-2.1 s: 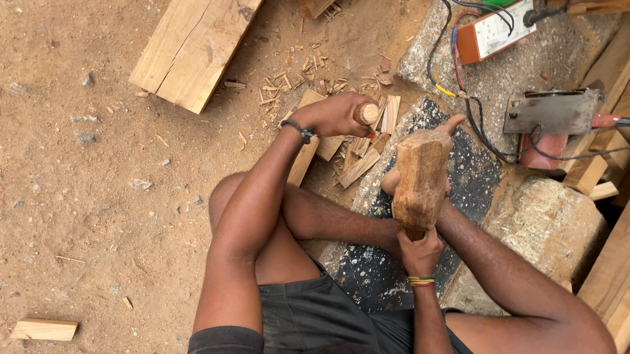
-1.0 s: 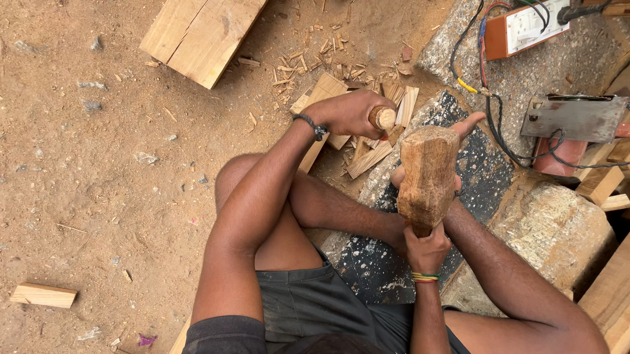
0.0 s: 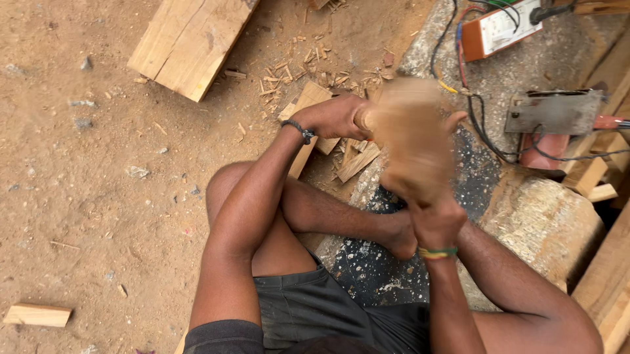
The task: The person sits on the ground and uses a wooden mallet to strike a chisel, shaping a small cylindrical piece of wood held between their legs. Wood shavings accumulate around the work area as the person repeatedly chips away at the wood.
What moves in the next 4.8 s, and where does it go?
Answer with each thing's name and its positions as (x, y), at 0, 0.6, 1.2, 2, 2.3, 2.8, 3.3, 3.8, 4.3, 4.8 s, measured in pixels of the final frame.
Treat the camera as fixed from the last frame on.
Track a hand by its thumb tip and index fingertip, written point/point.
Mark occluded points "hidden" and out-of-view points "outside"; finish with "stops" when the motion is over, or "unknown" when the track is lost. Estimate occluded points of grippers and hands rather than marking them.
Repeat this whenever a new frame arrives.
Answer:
wooden mallet: (415, 146) (542, 170) (379, 135) (450, 126) (467, 127) (506, 145) (419, 145) (362, 150) (417, 153) (344, 97)
wood-handled chisel: (363, 119) (356, 111) (349, 114) (338, 119) (334, 121) (337, 124) (333, 130) (306, 108) (275, 82) (343, 174)
left hand: (367, 144)/(376, 124) (366, 136)/(357, 122) (344, 140)/(352, 119) (362, 141)/(344, 126) (355, 139)/(338, 128) (350, 139)/(337, 130) (343, 148)/(335, 139) (334, 161)/(341, 126) (304, 81)/(290, 84) (378, 188)/(335, 154)
right hand: (411, 190)/(430, 182) (452, 178)/(461, 183) (382, 183)/(406, 174) (390, 158)/(393, 165) (396, 160)/(399, 164) (425, 173)/(454, 163) (394, 187)/(419, 176) (375, 194)/(398, 185) (382, 194)/(390, 197) (381, 158)/(415, 144)

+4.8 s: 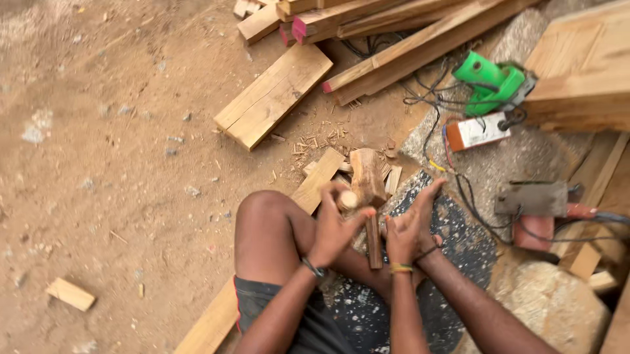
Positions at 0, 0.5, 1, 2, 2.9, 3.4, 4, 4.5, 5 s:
wood-handled chisel: (348, 201) (372, 255) (376, 236) (402, 233) (400, 197) (413, 181) (416, 167) (393, 169) (393, 168)
left hand: (373, 212)/(343, 187) (389, 274)/(380, 228) (223, 287)/(191, 277) (222, 319)/(219, 301) (385, 204)/(388, 172) (394, 179)/(400, 158) (416, 175)/(408, 153) (416, 154)/(406, 147) (407, 158)/(399, 148)
right hand: (387, 219)/(417, 211) (361, 213)/(413, 154) (386, 243)/(372, 221) (397, 232)/(399, 227) (384, 194)/(396, 185) (418, 196)/(425, 187) (397, 165)/(388, 157) (375, 176)/(378, 163) (373, 177)/(375, 166)

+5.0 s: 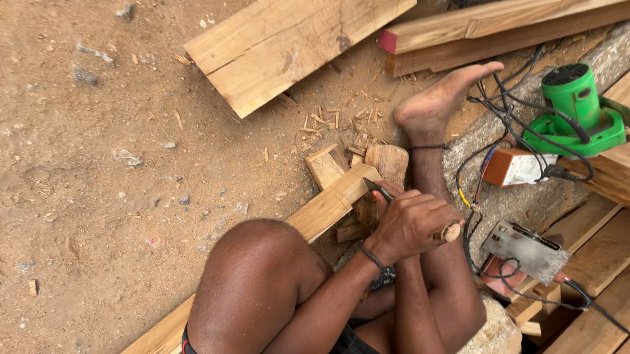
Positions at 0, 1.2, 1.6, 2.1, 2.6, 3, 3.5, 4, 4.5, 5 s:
wooden mallet: (387, 167) (387, 167) (387, 167) (387, 167) (387, 167) (380, 184) (578, 353) (548, 255) (498, 233) (439, 207)
wood-handled chisel: (418, 213) (398, 170) (384, 146) (379, 150) (385, 175) (385, 175) (385, 177) (385, 171) (389, 145) (379, 161)
left hand: (454, 231)/(455, 219) (429, 191)/(415, 172) (406, 182)/(396, 170) (404, 188)/(394, 170) (400, 202)/(391, 181) (399, 200)/(389, 182) (402, 202)/(392, 181) (397, 193)/(395, 168) (412, 171)/(395, 158) (421, 151)/(404, 149)
right hand: (379, 195)/(387, 181) (369, 175)/(377, 160) (351, 171)/(359, 163) (359, 181)/(364, 171) (332, 221)/(371, 203) (360, 227)/(375, 207) (426, 139)/(502, 131) (404, 180)/(440, 171) (429, 270)/(431, 270) (404, 260)/(406, 245)

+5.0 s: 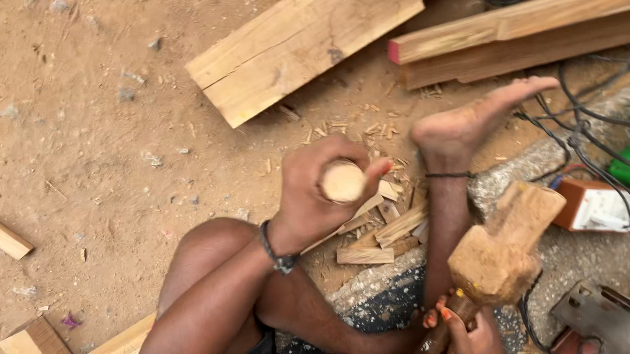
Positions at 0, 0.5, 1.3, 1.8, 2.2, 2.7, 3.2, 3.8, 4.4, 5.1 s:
wooden mallet: (500, 251) (516, 254) outside outside outside hidden outside outside outside outside
wood-handled chisel: (343, 183) (393, 191) (402, 197) (400, 185) (397, 187) (395, 195) (384, 176) (326, 229) (313, 182) (338, 241)
left hand: (389, 174)/(370, 172) (424, 209)/(410, 192) (423, 221)/(407, 205) (419, 213)/(410, 195) (414, 213)/(404, 196) (414, 220)/(403, 202) (400, 199)/(390, 178) (348, 256)/(354, 217) (353, 190)/(319, 169) (365, 264)/(365, 239)
right hand: (451, 311)/(457, 293) (448, 295)/(459, 290) outside outside outside outside (451, 331)/(484, 340) outside outside outside

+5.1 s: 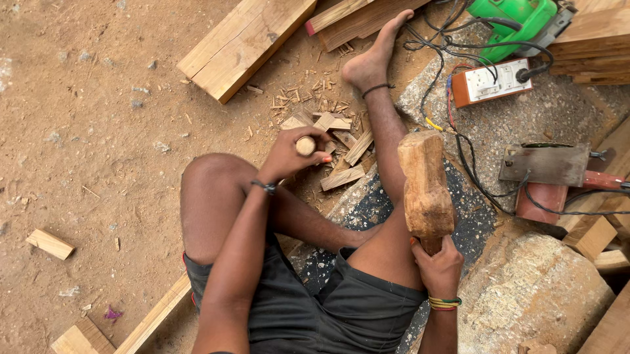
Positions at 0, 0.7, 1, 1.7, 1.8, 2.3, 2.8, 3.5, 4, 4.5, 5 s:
wooden mallet: (427, 192) (450, 197) (449, 191) (471, 193) (517, 203) (617, 249) (611, 254) outside (451, 134) outside (386, 129)
wood-handled chisel: (305, 147) (310, 140) (299, 125) (318, 121) (318, 124) (323, 119) (325, 115) (327, 114) (333, 116) (328, 118) (336, 114)
left hand: (329, 157)/(324, 141) (334, 144)/(323, 141) (328, 135)/(320, 131) (341, 127)/(329, 126) (341, 130)/(331, 128) (345, 125)/(333, 123) (347, 123)/(335, 120) (346, 120)/(336, 118) (348, 123)/(340, 112) (350, 124)/(340, 119) (350, 124)/(341, 119)
right hand: (414, 240)/(431, 243) (422, 242)/(431, 241) (423, 242)/(434, 241) (426, 232)/(446, 226) (436, 227)/(447, 225) (510, 210)/(526, 211) (508, 203)/(530, 208) (538, 209)/(563, 211) (415, 145)/(435, 144) (528, 183)/(555, 162) (405, 173)/(408, 167)

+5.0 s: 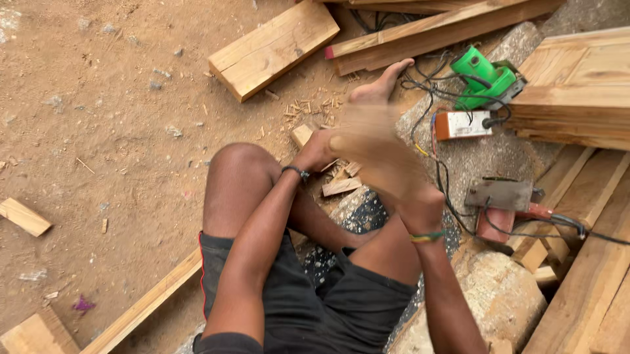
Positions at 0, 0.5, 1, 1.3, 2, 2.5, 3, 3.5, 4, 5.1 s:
wooden mallet: (382, 157) (526, 187) (362, 166) (492, 177) (524, 234) (490, 164) (441, 124) (355, 147) (505, 177) (456, 287)
wood-handled chisel: (335, 144) (326, 148) (319, 137) (315, 130) (330, 146) (329, 151) (324, 148) (323, 147) (322, 147) (351, 100)
left hand: (346, 153)/(338, 149) (343, 155)/(334, 151) (340, 156)/(335, 147) (337, 133)/(328, 132) (347, 152)/(336, 151) (344, 155)/(335, 152) (341, 155)/(331, 152) (324, 162)/(318, 163) (340, 149)/(330, 147) (370, 111)/(358, 110)
right hand: (396, 196)/(400, 190) (436, 188)/(442, 187) (378, 211)/(395, 201) (432, 202)/(459, 196) (459, 210)/(484, 202) (415, 181)/(428, 176) (420, 181)/(463, 151) (380, 190)/(410, 146) (428, 190)/(487, 169) (430, 298)/(438, 302)

